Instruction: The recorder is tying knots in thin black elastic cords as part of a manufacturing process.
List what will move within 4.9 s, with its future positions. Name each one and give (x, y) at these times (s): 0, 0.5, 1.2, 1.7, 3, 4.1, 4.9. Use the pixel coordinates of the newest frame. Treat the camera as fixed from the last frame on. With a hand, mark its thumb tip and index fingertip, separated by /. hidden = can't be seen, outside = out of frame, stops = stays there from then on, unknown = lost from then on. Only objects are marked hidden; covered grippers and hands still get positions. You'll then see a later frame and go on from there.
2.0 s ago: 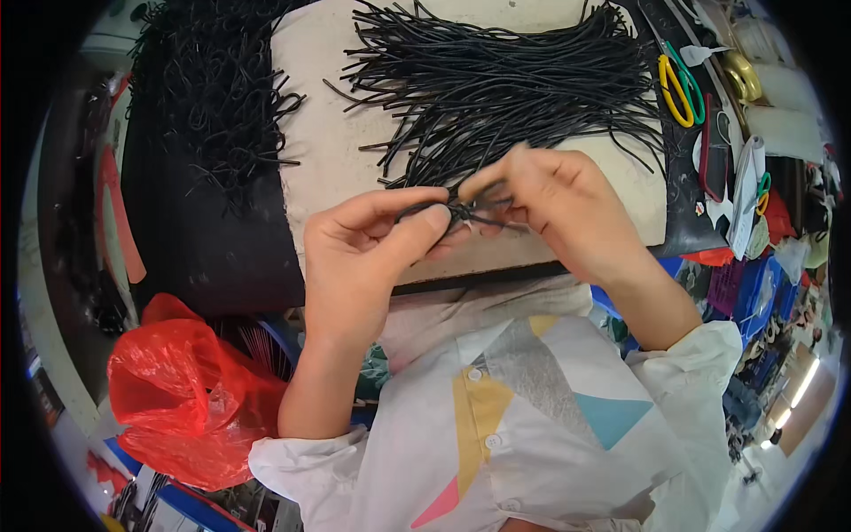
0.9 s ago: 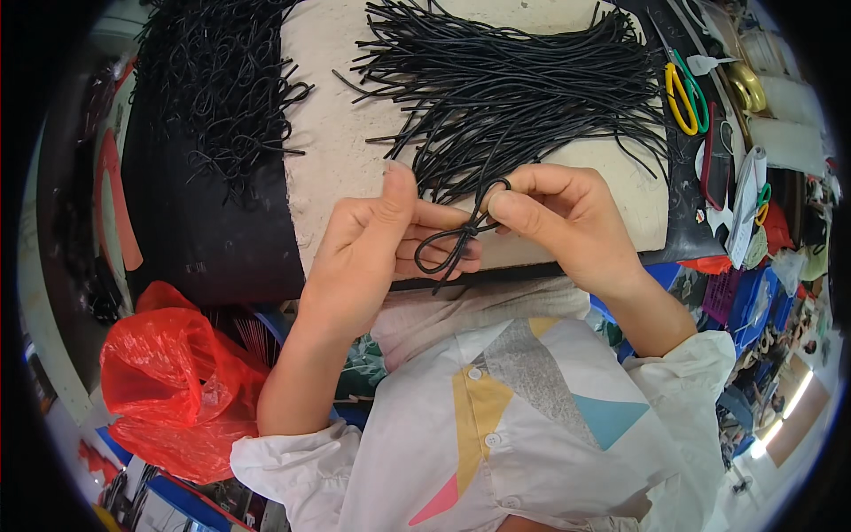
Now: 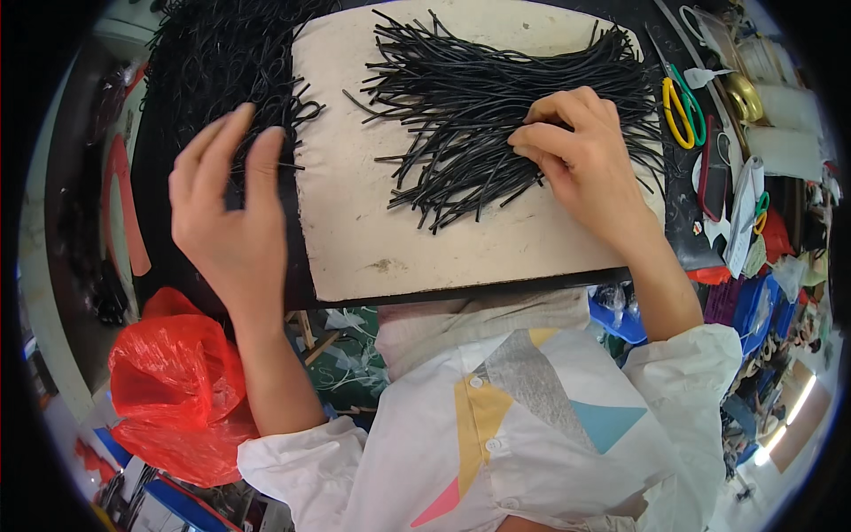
thin black elastic cord: hidden (457, 116) (412, 156) (431, 174) (461, 210) (483, 241) (477, 229)
left hand: (270, 133)/(252, 107) (409, 127)/(432, 96) (390, 181)/(396, 152) (400, 174)/(384, 161) (451, 223)/(451, 208) (471, 237)/(476, 219) (460, 245)/(455, 237)
right hand: (547, 150)/(530, 138) (492, 126)/(495, 116) (442, 167)/(439, 145) (450, 185)/(436, 158) (479, 177)/(482, 146) (489, 219)/(486, 206) (509, 228)/(497, 216)

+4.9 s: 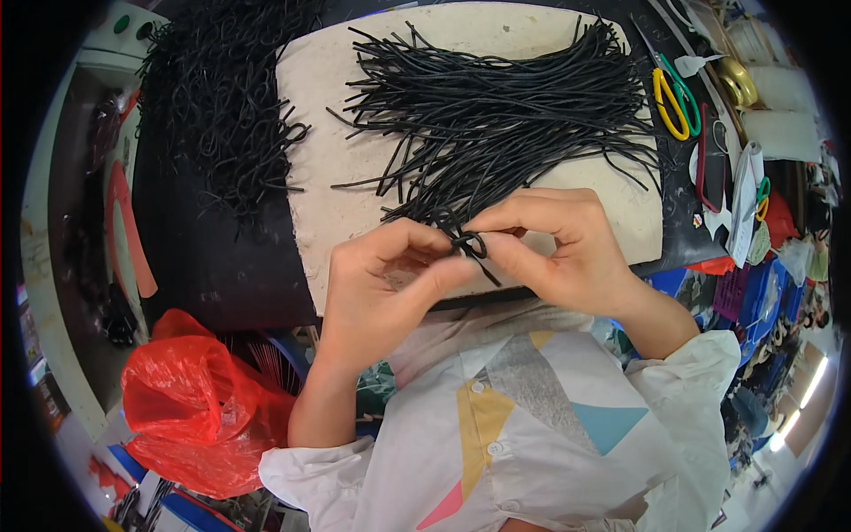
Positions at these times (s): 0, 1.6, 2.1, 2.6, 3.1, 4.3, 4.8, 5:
thin black elastic cord: (465, 242) (464, 247) (451, 231) (450, 231) (451, 233) (487, 267) (475, 243) (470, 238)
left hand: (450, 258)/(445, 251) (444, 240)/(444, 225) (434, 229)/(434, 215) (426, 225)/(431, 214) (407, 211)/(419, 219) (471, 265)/(473, 263) (456, 257)/(452, 222) (451, 249)/(452, 223)
right hand: (497, 239)/(484, 229) (485, 234)/(482, 211) (484, 225)/(477, 219) (483, 243)/(485, 229) (492, 244)/(494, 239) (492, 240)/(488, 252) (476, 257)/(470, 243) (470, 251)/(469, 241)

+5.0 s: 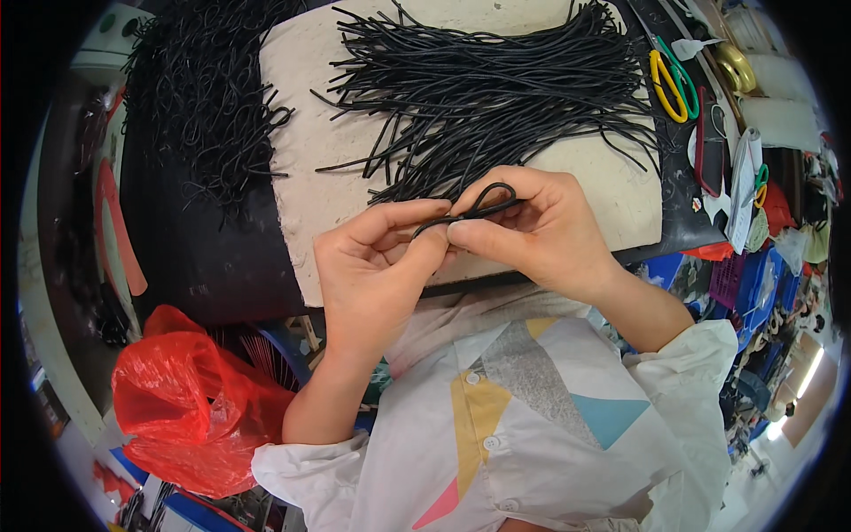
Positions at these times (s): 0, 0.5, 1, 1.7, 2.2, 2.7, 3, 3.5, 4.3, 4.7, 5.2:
thin black elastic cord: (460, 218) (460, 213) (463, 235) hidden hidden hidden hidden hidden hidden hidden hidden
thin black elastic cord: hidden hidden hidden hidden (438, 93) (433, 129) (438, 157) (451, 162) (439, 202) (443, 186) (456, 214)
left hand: (440, 230)/(441, 203) (427, 224)/(434, 196) (451, 243)/(446, 219) (323, 125)/(319, 98) (406, 117)/(404, 96) (417, 135)/(408, 96) (409, 168)/(402, 143) (438, 187)/(426, 152) (417, 217)/(417, 193) (438, 190)/(445, 181) (441, 223)/(438, 203)
right hand: (460, 232)/(459, 222) (493, 170)/(478, 191) (475, 210)/(465, 214) (493, 100)/(491, 95) (481, 95)/(472, 82) (459, 138)/(440, 120) (478, 158)/(476, 152) (478, 153)/(493, 139) (462, 106)/(449, 102) (459, 209)/(471, 175) (466, 196)/(453, 195)

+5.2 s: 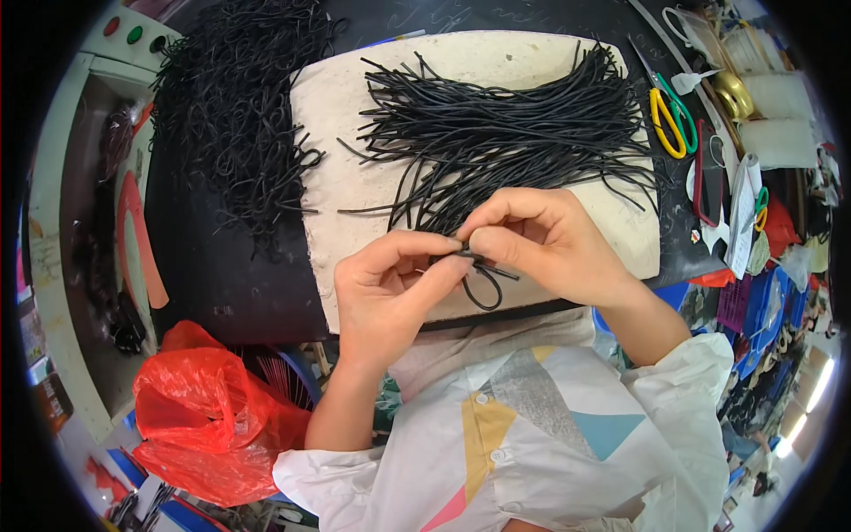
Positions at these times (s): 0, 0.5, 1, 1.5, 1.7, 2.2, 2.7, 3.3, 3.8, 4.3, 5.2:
thin black elastic cord: (472, 258) (453, 247) (470, 249) (466, 256) (466, 255) (467, 254) (463, 245) (457, 250) (450, 257) (477, 262) (481, 271)
left hand: (459, 266)/(456, 248) (431, 251)/(430, 243) (450, 266)/(449, 250) (448, 256)/(456, 241) (450, 253)/(454, 239) (452, 256)/(450, 242) (443, 246)/(445, 232) (435, 240)/(439, 232) (404, 236)/(417, 247) (464, 257)/(470, 252) (471, 293)/(474, 265)
right hand: (482, 244)/(470, 242) (500, 247)/(491, 238) (488, 236)/(478, 218) (486, 246)/(480, 230) (484, 249)/(476, 228) (496, 236)/(498, 231) (490, 245)/(487, 231) (486, 264)/(484, 257) (485, 272)/(494, 271) (494, 250)/(485, 240) (493, 265)/(493, 261)

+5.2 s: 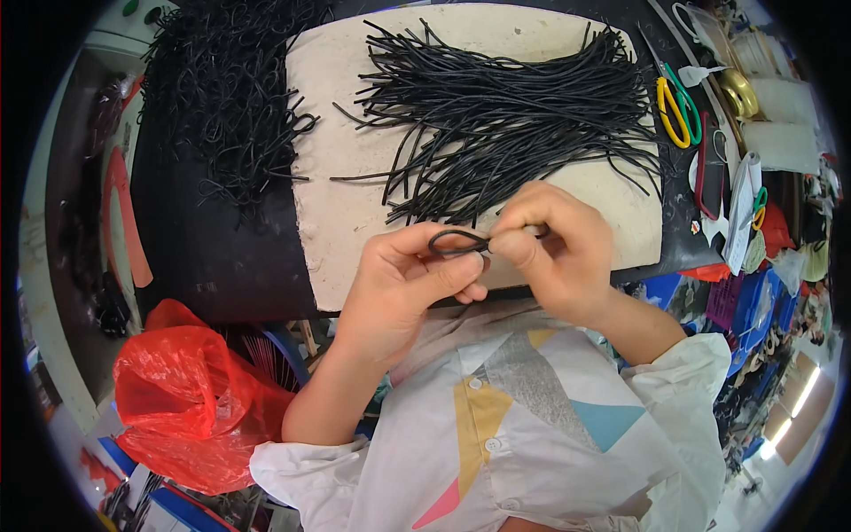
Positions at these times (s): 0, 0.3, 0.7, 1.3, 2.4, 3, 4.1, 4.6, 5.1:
thin black elastic cord: (484, 243) (486, 232) (485, 228) (491, 219) (469, 225) (482, 250) hidden hidden hidden
thin black elastic cord: hidden hidden hidden hidden hidden hidden (442, 161) (456, 183) (474, 203)
left hand: (473, 267)/(476, 237) (451, 236)/(463, 217) (458, 244)/(467, 228) (467, 251)/(478, 225) (441, 228)/(448, 217) (481, 256)/(482, 254) (417, 192)/(408, 170) (429, 174)/(419, 159) (447, 215)/(447, 184)
right hand: (498, 237)/(497, 233) (504, 198)/(491, 208) (503, 213)/(491, 214) (496, 231)/(484, 221) (512, 217)/(502, 234) (500, 238)/(500, 239) (507, 149)/(490, 139) (475, 197)/(467, 171) (499, 212)/(495, 195)

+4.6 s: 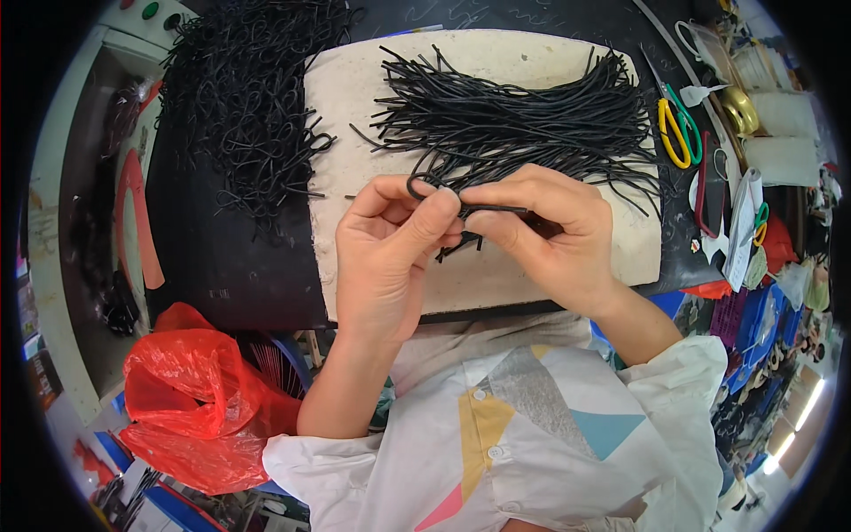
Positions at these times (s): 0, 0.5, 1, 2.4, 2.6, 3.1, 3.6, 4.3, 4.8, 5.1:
thin black elastic cord: (463, 207) (479, 226) (486, 227) (487, 254) (473, 255) (468, 245) (483, 246) (481, 252) (471, 237) (470, 245)
left hand: (438, 199)/(429, 184) (454, 237)/(454, 208) (461, 244)/(460, 218) (475, 265)/(474, 245) (460, 267)/(458, 245) (445, 254)/(446, 245) (455, 263)/(459, 246) (464, 255)/(467, 239) (454, 242)/(454, 223) (453, 246)/(463, 231)
right hand: (480, 220)/(473, 197) (502, 235)/(498, 219) (503, 230)/(511, 218) (491, 252)/(487, 239) (485, 254)/(472, 244) (504, 249)/(498, 241) (499, 235)/(490, 219) (500, 245)/(493, 221) (493, 247)/(491, 233) (492, 253)/(491, 239)

